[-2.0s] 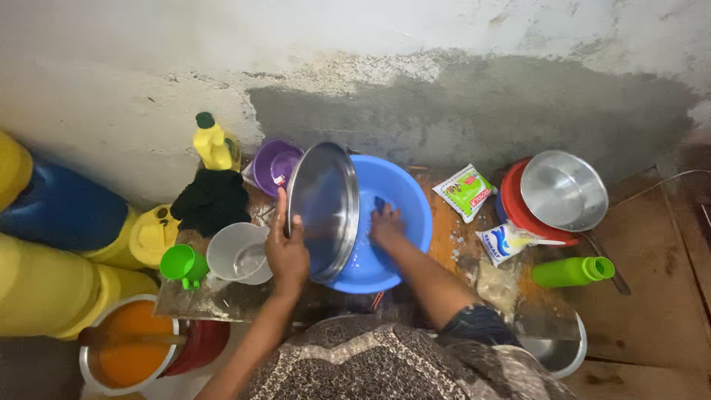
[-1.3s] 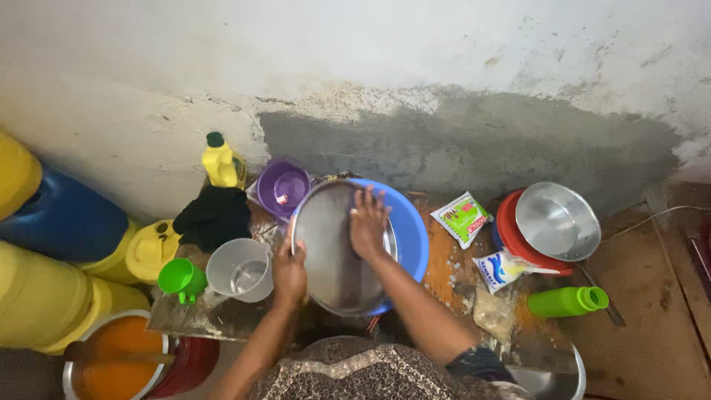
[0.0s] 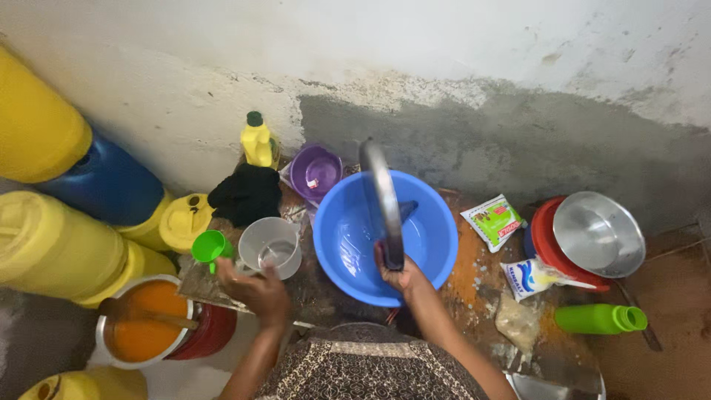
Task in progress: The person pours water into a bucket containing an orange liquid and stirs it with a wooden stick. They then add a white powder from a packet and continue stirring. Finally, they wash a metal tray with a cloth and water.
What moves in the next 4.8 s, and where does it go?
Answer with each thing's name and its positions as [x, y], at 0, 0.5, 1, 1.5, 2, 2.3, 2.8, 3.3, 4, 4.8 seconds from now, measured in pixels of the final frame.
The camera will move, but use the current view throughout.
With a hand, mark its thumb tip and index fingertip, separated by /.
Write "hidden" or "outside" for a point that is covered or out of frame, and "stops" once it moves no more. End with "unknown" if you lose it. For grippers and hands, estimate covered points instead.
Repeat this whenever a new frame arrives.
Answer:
round metal tray: [383, 206] [369, 209] [385, 210] [390, 207] [394, 217] [392, 223] [389, 224] [384, 224] [386, 225] [432, 231]
clear plastic jug: [270, 249] [281, 262] [323, 235] [330, 228] [325, 214] [324, 209] [322, 204] [307, 212] [273, 238] [273, 238]
left hand: [272, 260]/[228, 257] [256, 260]/[252, 277] [335, 215]/[312, 215] [369, 212]/[349, 206] [372, 210]/[353, 202] [371, 207]/[354, 198] [369, 204]/[353, 197] [286, 192]/[275, 210] [299, 247]/[288, 243] [365, 212]/[378, 217]
right hand: [383, 244]/[380, 243] [387, 246]/[385, 242] [390, 248]/[389, 244] [405, 242]/[393, 239] [408, 252]/[401, 249] [409, 256]/[401, 256] [407, 258]/[403, 255] [406, 260]/[402, 258] [416, 253]/[416, 256] [466, 258]/[476, 252]

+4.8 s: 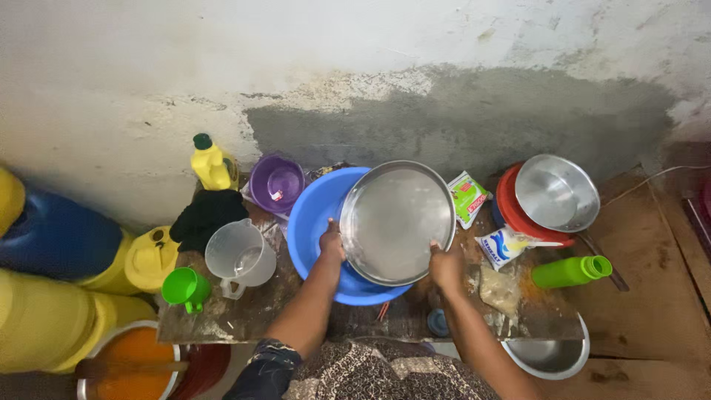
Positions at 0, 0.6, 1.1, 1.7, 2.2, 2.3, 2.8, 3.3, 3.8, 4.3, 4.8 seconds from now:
round metal tray: [398, 222] [349, 222] [324, 220] [373, 214] [366, 212] [354, 218] [360, 231] [371, 239] [389, 219] [360, 207] [379, 195]
left hand: [330, 216]/[344, 218] [299, 224]/[288, 206] [282, 214]/[268, 194] [315, 220]/[313, 210] [310, 224]/[339, 220] [316, 219]/[347, 217] [299, 193]/[339, 189] [276, 202]/[319, 196] [272, 191]/[312, 184] [285, 199]/[300, 197] [135, 290]/[200, 243]
right hand: [433, 242]/[441, 235] [418, 227]/[391, 226] [374, 210]/[359, 212] [377, 225]/[347, 229] [397, 236]/[398, 223] [391, 245]/[388, 229] [411, 257]/[408, 250] [422, 272]/[416, 266] [434, 258]/[437, 254] [420, 221]/[412, 216] [346, 248]/[329, 255]

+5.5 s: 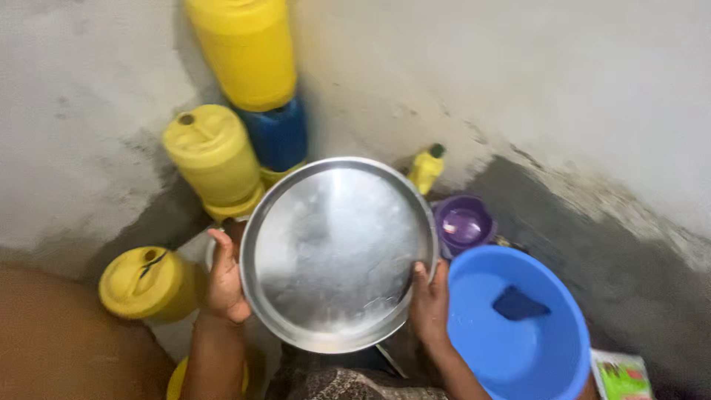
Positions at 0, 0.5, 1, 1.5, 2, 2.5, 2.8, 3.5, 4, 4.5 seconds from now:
round metal tray: [339, 254] [226, 292] [193, 261] [207, 262] [251, 256] [262, 251] [263, 252] [251, 250] stops
wooden stirring stick: [250, 251] [250, 251] [247, 233] [272, 243] [282, 252] [278, 248] [274, 243] [264, 240] stops
left hand: [213, 230]/[281, 227] [168, 294]/[168, 295] [172, 286]/[161, 283] [188, 285]/[178, 281] [230, 284]/[228, 281] [236, 282]/[226, 283] [238, 282]/[223, 281] [240, 236]/[232, 233] [270, 201]/[268, 180] [392, 266]/[375, 217]
right hand: [420, 267]/[420, 263] [268, 262]/[271, 260] [259, 256]/[263, 251] [286, 273]/[292, 268] [300, 276]/[302, 276] [296, 266]/[297, 272] [285, 264]/[292, 263] [245, 236]/[246, 237] [236, 218]/[258, 210] [402, 276]/[412, 270]

